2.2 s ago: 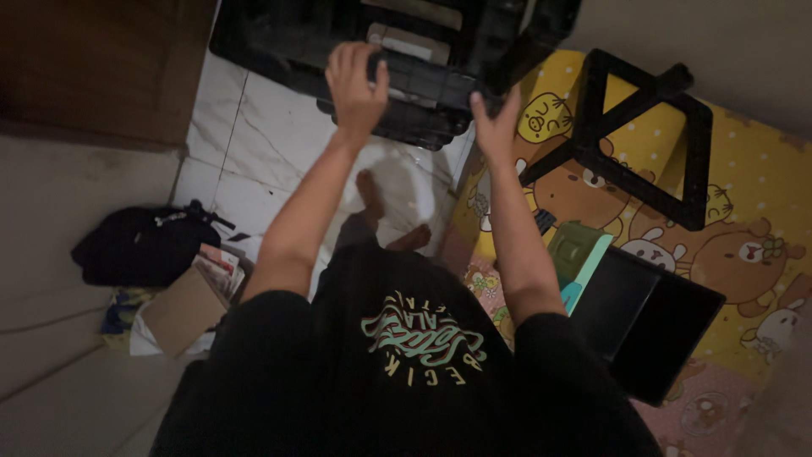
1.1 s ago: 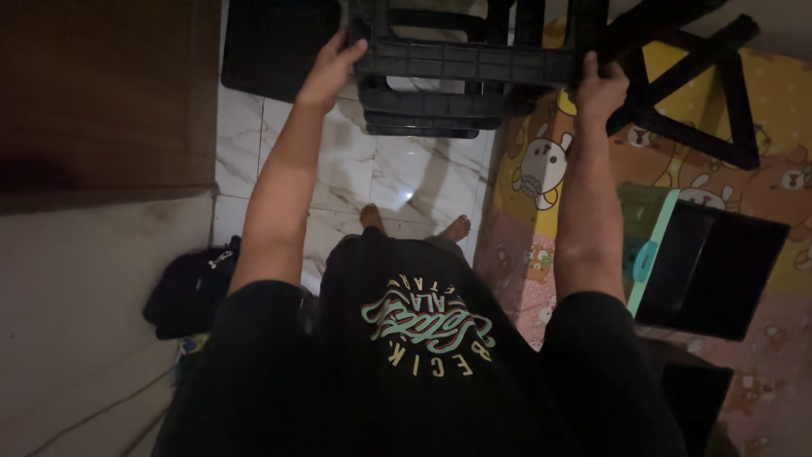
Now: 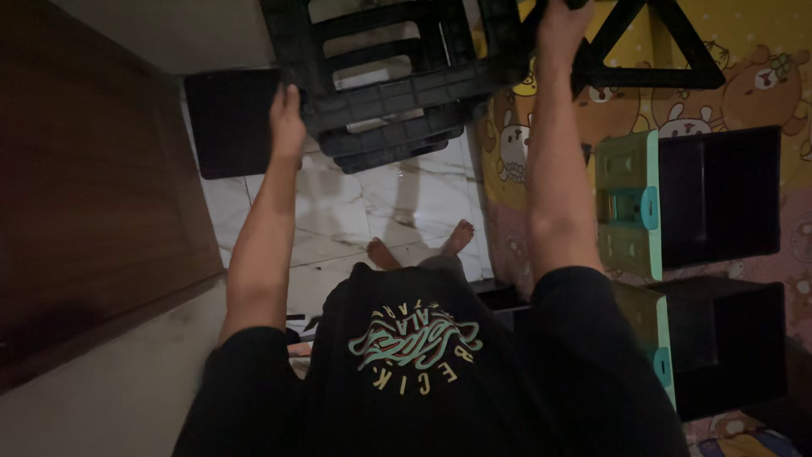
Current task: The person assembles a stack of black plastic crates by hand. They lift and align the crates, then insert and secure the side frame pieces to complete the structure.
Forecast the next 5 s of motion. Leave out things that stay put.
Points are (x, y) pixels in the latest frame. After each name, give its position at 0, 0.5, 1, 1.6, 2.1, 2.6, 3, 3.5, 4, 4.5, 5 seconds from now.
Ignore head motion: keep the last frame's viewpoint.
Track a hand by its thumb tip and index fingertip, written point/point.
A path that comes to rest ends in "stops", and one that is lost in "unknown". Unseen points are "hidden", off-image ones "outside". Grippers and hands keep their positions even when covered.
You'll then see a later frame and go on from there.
black plastic stacked rack: (387, 76) (394, 82) (393, 10) stops
black plastic post: (586, 154) (586, 154) (586, 154) (586, 154) (572, 204) (481, 182) (391, 49) outside outside outside outside
left hand: (291, 85)/(288, 78) (317, 78)/(294, 64) (515, 214)/(513, 201) (542, 225)/(535, 214) (520, 221)/(511, 210) (472, 225)/(464, 179) (408, 122)/(402, 93) (447, 12)/outside outside outside outside

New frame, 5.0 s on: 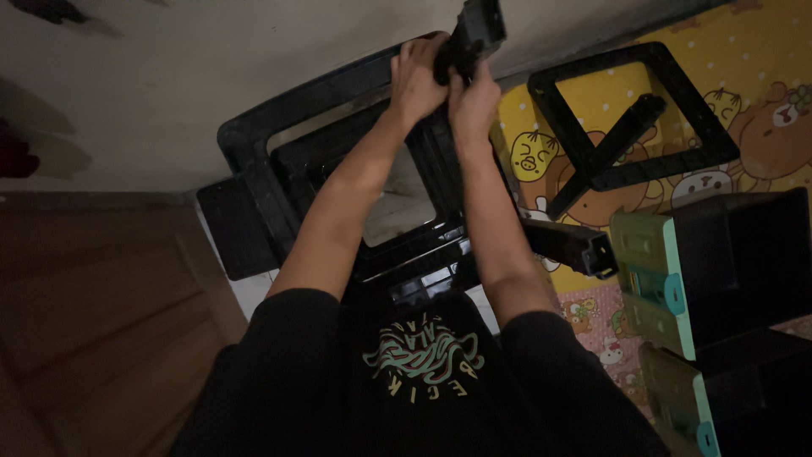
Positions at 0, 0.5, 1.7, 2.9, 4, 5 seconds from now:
black plastic post: (471, 41) (473, 35) (483, 31) hidden hidden (489, 77)
left hand: (450, 75)/(444, 34) (448, 75)/(443, 40) (464, 82)/(446, 40) (403, 138)/(400, 123) (301, 223)/(306, 211) (522, 255)/(522, 249)
right hand: (454, 69)/(467, 54) (454, 66)/(471, 60) (491, 14)/(486, 5) unknown

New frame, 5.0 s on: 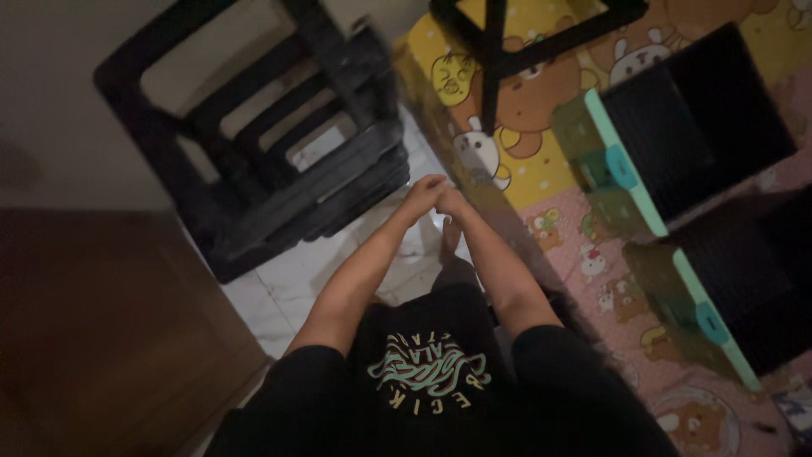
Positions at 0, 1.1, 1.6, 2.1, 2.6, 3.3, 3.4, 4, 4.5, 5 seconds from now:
black square frame with corner posts: (527, 28) (539, 1) (558, 23) (529, 86) (336, 126) (185, 155) (171, 161) (104, 319) (135, 356) (164, 323)
left hand: (445, 181)/(447, 176) (457, 168)/(456, 167) (456, 161)/(456, 140) (424, 203)/(385, 153) (212, 266)/(161, 221) (67, 352)/(17, 314) (87, 383)/(17, 344) (126, 453)/outside (161, 361)/(134, 380) (207, 326)/(184, 349)
right hand: (421, 193)/(418, 189) (521, 58)/(509, 56) (547, 112)/(539, 97) (464, 203)/(466, 171) (217, 271)/(219, 258) (226, 162)/(198, 172) (206, 169)/(169, 176) (53, 197)/(64, 228) (86, 223)/(128, 227) (72, 317)/(98, 333)

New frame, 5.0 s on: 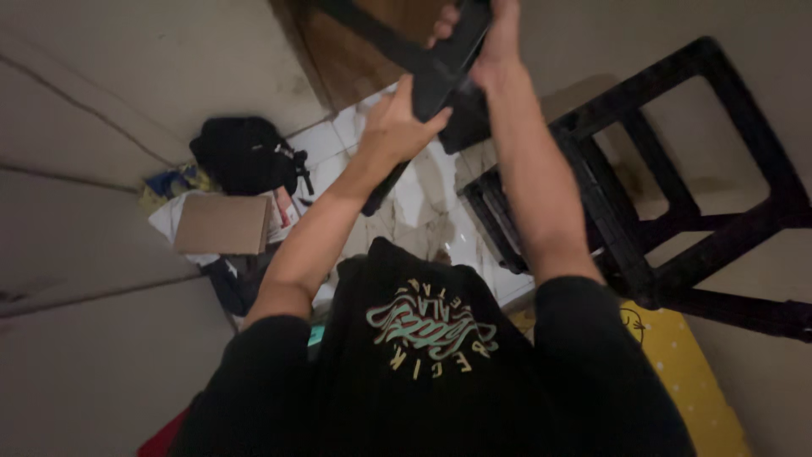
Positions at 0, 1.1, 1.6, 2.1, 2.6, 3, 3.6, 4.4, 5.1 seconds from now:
black square frame with corner posts: (438, 57) (403, 60) (400, 62) (422, 88) (400, 99) (382, 90) (402, 73) (417, 86) (456, 147)
left hand: (447, 114)/(416, 81) (438, 105)/(399, 83) (431, 116)/(393, 83) (445, 138)/(413, 105) (373, 127)/(372, 145) (333, 118)/(339, 131) (340, 89)/(334, 85) (347, 116)/(334, 102) (376, 176)/(352, 149)
right hand: outside/(457, 3) (437, 48)/(460, 61) (446, 47)/(459, 64) (466, 118)/(447, 100) (391, 147)/(394, 117) (357, 142)/(384, 100) (351, 146)/(358, 135) (363, 159)/(359, 138) (340, 70)/(367, 62)

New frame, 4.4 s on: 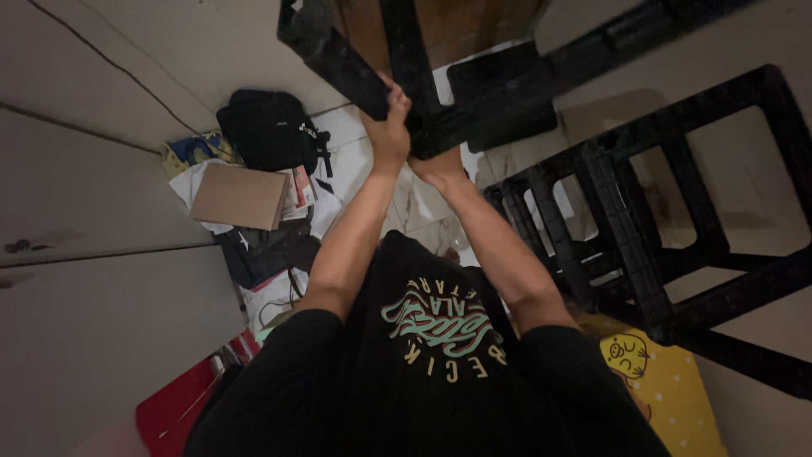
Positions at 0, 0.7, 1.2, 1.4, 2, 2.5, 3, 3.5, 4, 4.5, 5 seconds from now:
black square frame with corner posts: (476, 83) (513, 150) (471, 135) (478, 128) (495, 113) (467, 112) (461, 101) (436, 113) (420, 166) (405, 186) (395, 195)
left hand: (401, 98)/(392, 82) (433, 163)/(416, 132) (431, 186)/(434, 159) (411, 195)/(402, 157) (405, 112)/(424, 128) (394, 135)/(411, 147) (391, 133)/(411, 145) (386, 143)/(404, 150) (357, 184)/(373, 195) (379, 188)/(383, 190) (370, 172)/(349, 166)
right hand: (405, 144)/(405, 123) (412, 51)/(437, 49) (392, 55)/(428, 40) unknown

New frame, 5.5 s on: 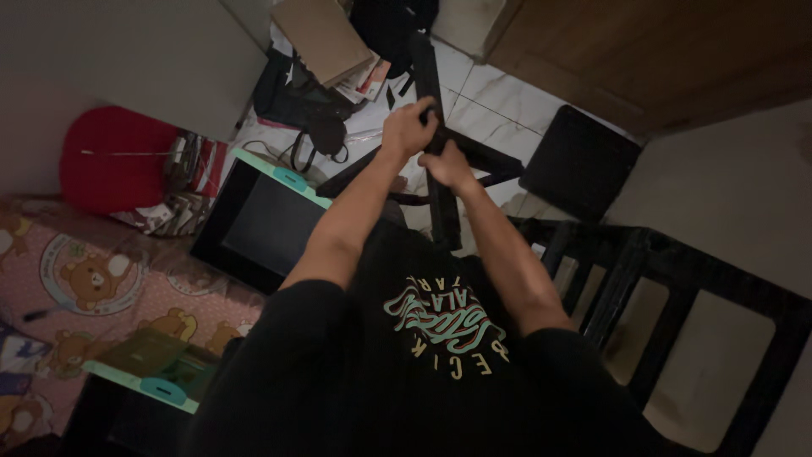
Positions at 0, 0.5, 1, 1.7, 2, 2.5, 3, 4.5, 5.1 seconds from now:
black square frame with corner posts: (431, 152) (430, 158) (485, 212) (519, 257) (490, 194) (445, 90) (425, 66) outside outside
left hand: (436, 111)/(433, 97) (428, 119)/(429, 109) (446, 188)/(445, 172) (400, 232)/(410, 219) (387, 185)/(385, 174) (369, 135)/(359, 119) (362, 130)/(346, 108) outside outside
right hand: (420, 158)/(436, 146) (421, 164)/(440, 154) (491, 203)/(482, 206) (493, 226)/(489, 214) (443, 164)/(459, 155) (386, 91)/(379, 79) (393, 50)/(379, 68) outside/(671, 12) outside

